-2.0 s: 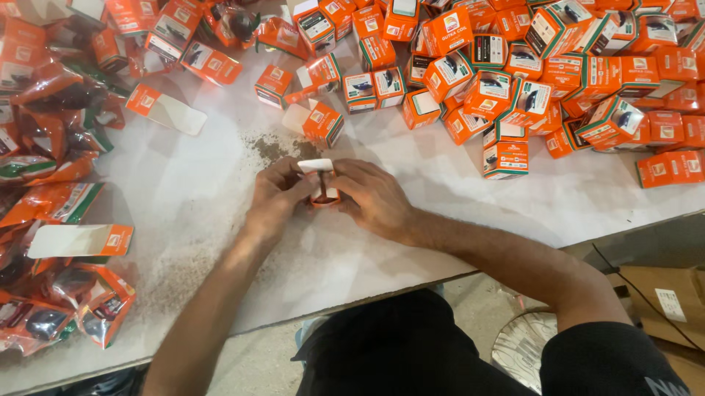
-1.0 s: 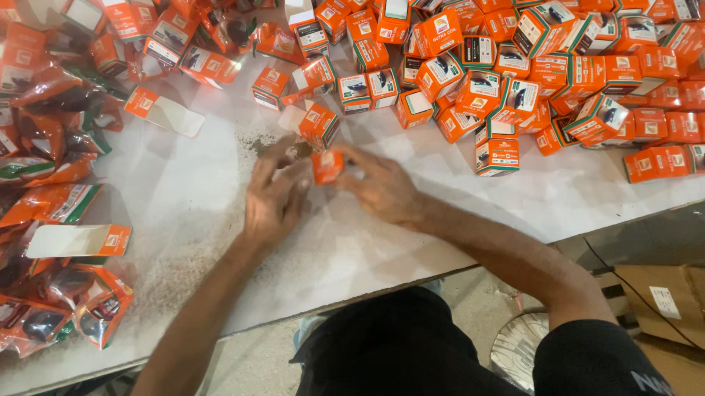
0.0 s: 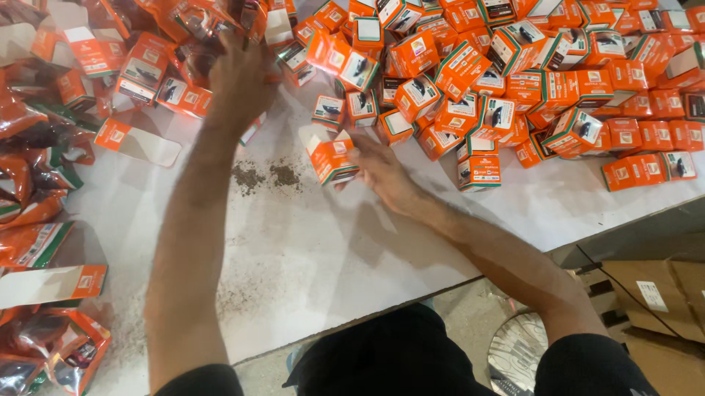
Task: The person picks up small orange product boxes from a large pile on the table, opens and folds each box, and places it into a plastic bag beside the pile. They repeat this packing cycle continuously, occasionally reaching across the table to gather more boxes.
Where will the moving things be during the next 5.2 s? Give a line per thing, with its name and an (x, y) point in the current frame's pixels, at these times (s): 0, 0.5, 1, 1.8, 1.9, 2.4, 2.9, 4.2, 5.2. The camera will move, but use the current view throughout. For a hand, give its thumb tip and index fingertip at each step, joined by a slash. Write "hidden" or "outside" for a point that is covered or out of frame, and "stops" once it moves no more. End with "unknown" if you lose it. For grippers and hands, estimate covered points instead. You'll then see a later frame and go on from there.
small orange product box: (332, 157) (316, 201) (311, 202) (306, 200) (308, 197) (311, 201) (315, 205) (323, 212) (375, 77)
orange plastic pouch with dark part: (266, 132) (285, 218) (307, 206) (307, 205) (310, 201) hidden hidden hidden hidden
left hand: (273, 74)/(268, 52) (303, 215)/(275, 234) (299, 209)/(300, 191) (299, 203)/(297, 192) (301, 197)/(293, 188) (314, 203)/(311, 195) (318, 215)/(310, 199) (326, 236)/(327, 219) (281, 177)/(262, 131)
right hand: (348, 152)/(331, 133) (322, 223)/(313, 182) (320, 222)/(316, 185) (327, 220)/(317, 169) (330, 217)/(323, 175) (333, 221)/(322, 203) (336, 219)/(333, 189) (337, 229)/(332, 212) (353, 160)/(384, 100)

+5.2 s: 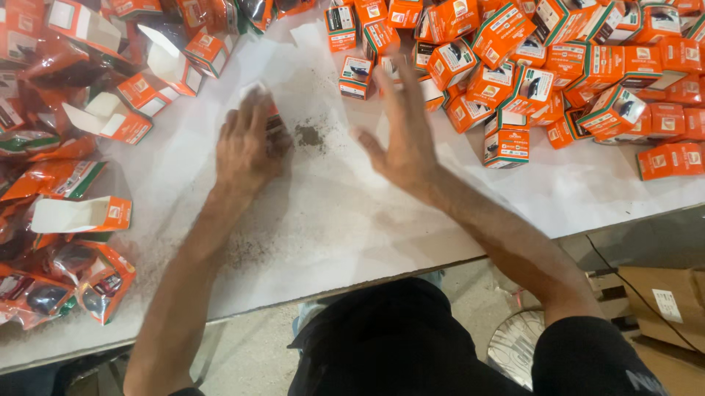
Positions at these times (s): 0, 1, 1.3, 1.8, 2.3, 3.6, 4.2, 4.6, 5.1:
small orange product box: (264, 113) (341, 158) (331, 156) (320, 158) (320, 159) (395, 38) stops
small orange product box: (174, 66) (174, 66) (174, 66) (174, 66) (174, 66) (353, 121) (329, 141) (332, 149) (330, 148)
orange plastic pouch with dark part: hidden (295, 156) (324, 162) (323, 162) hidden hidden hidden hidden hidden
orange plastic pouch with dark part: hidden (302, 3) (302, 3) (302, 3) (302, 3) (302, 3) (297, 45) (301, 157) (333, 155)
left hand: (286, 139)/(269, 90) (296, 167)/(292, 153) (336, 180)/(326, 151) (313, 158)/(308, 145) (316, 156)/(318, 146) (343, 145)/(340, 114) (304, 42)/(291, 27) (300, 165)/(292, 159) (327, 153)/(330, 145)
right hand: (355, 125)/(389, 63) (335, 184)/(332, 147) (337, 180)/(328, 142) (336, 183)/(336, 142) (338, 181)/(329, 157) (339, 158)/(357, 96) (341, 168)/(341, 116) (350, 173)/(336, 136) (342, 173)/(334, 134)

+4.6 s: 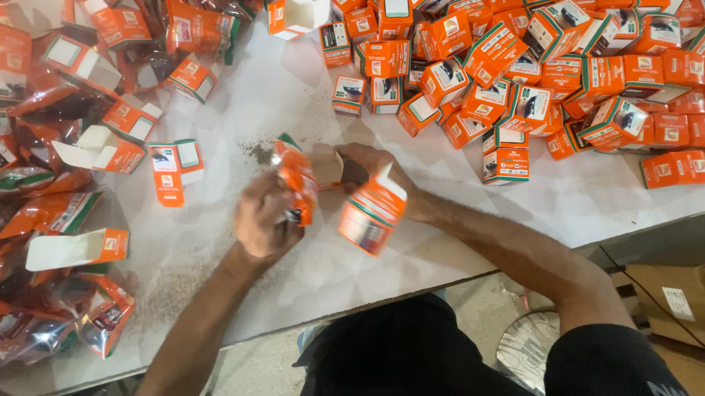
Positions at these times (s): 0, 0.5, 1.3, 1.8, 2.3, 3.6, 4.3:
small orange product box: hidden hidden hidden hidden hidden (335, 145) (333, 172)
orange plastic pouch with dark part: (295, 181) (329, 174) hidden hidden hidden hidden hidden
left hand: (296, 187)/(286, 184) (324, 172)/(326, 163) (314, 164)/(313, 165) (323, 188)/(323, 170) (320, 194)/(325, 176) unknown
right hand: (348, 190)/(332, 153) (340, 191)/(330, 152) (343, 191)/(326, 163) (341, 189)/(336, 157) (354, 180)/(335, 171) (343, 172)/(342, 124) (359, 199)/(346, 160)

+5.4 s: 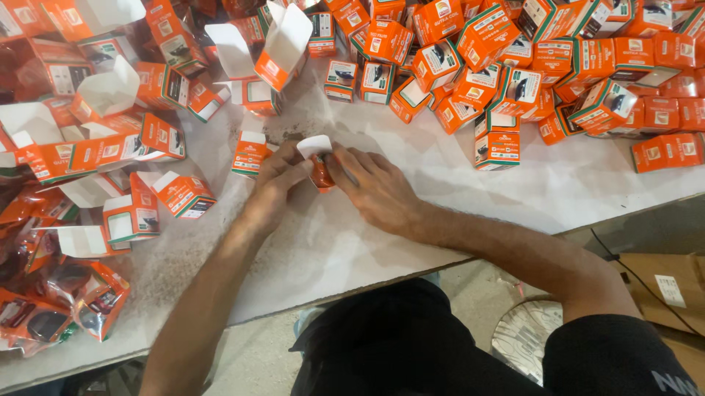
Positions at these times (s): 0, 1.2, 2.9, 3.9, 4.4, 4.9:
small orange product box: (250, 154) (250, 154) (336, 158) (335, 168) (329, 168) (327, 174)
orange plastic pouch with dark part: hidden hidden outside (333, 182) (330, 167) (323, 171)
left hand: (308, 164)/(319, 148) (330, 197)/(331, 182) outside (328, 208)/(322, 184) (331, 167)/(316, 145) (307, 169)/(314, 158)
right hand: (356, 191)/(333, 159) (348, 191)/(341, 155) (335, 185)/(328, 140) (338, 192)/(332, 151) (344, 195)/(341, 150) (341, 197)/(332, 172)

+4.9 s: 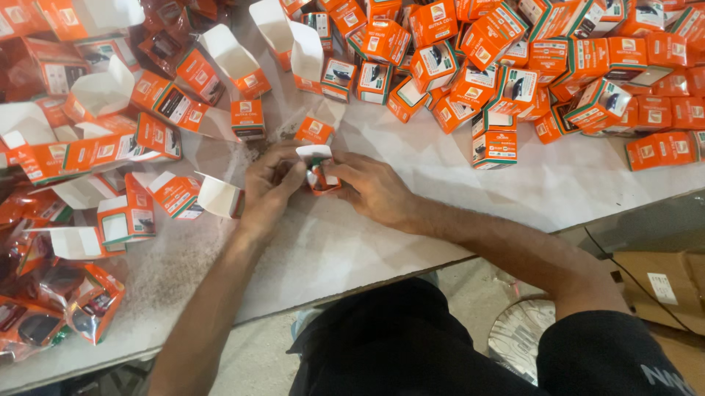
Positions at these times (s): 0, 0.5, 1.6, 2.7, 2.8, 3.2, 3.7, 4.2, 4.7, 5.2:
small orange product box: (321, 174) (327, 178) (434, 29) stops
small orange product box: (315, 130) (315, 130) (315, 130) (328, 153) (325, 157) (327, 167) (319, 170) (313, 173) (323, 177) (326, 179)
orange plastic pouch with dark part: hidden hidden hidden (158, 6) (255, 123) (328, 173) (321, 168) (312, 173) hidden hidden
left hand: (301, 169)/(308, 158) (326, 195)/(324, 174) (326, 147)/(303, 109) (158, 23)/outside (240, 145)/(230, 122) (331, 184)/(315, 167) (316, 173)/(319, 151) (312, 180)/(322, 156) (315, 167)/(319, 155) (331, 198)/(328, 181)
right hand: (335, 197)/(326, 171) (343, 194)/(342, 154) (373, 125)/(400, 90) (334, 184)/(337, 140) (336, 186)/(335, 148) (338, 192)/(328, 153) (338, 197)/(326, 155) (337, 197)/(320, 159) (340, 195)/(338, 180) (342, 194)/(346, 169)

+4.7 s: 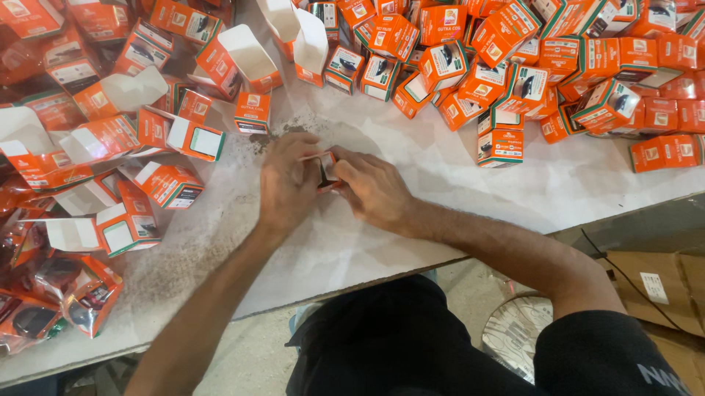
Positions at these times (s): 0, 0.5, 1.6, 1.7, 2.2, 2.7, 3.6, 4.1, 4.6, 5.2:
small orange product box: (324, 172) (326, 173) (431, 25) stops
small orange product box: (252, 112) (252, 112) (335, 130) (341, 126) (320, 151) (339, 165) (315, 164) (313, 168) (322, 168) (339, 122)
orange plastic pouch with dark part: hidden hidden hidden hidden outside (314, 177) (315, 163) hidden hidden hidden
left hand: (316, 161)/(320, 149) (331, 193)/(329, 176) (333, 164)/(319, 139) (281, 120)/(283, 106) outside (302, 173)/(299, 171) (319, 166)/(316, 146) (303, 161)/(313, 154) (319, 185)/(316, 164) (303, 157)/(303, 136)
right hand: (340, 190)/(339, 175) (342, 189)/(347, 164) (337, 148)/(325, 133) (341, 152)/(344, 111) (327, 177)/(324, 130) (331, 183)/(321, 150) (333, 187)/(329, 138) (337, 186)/(317, 156) (332, 183)/(337, 158) (351, 144)/(348, 126)

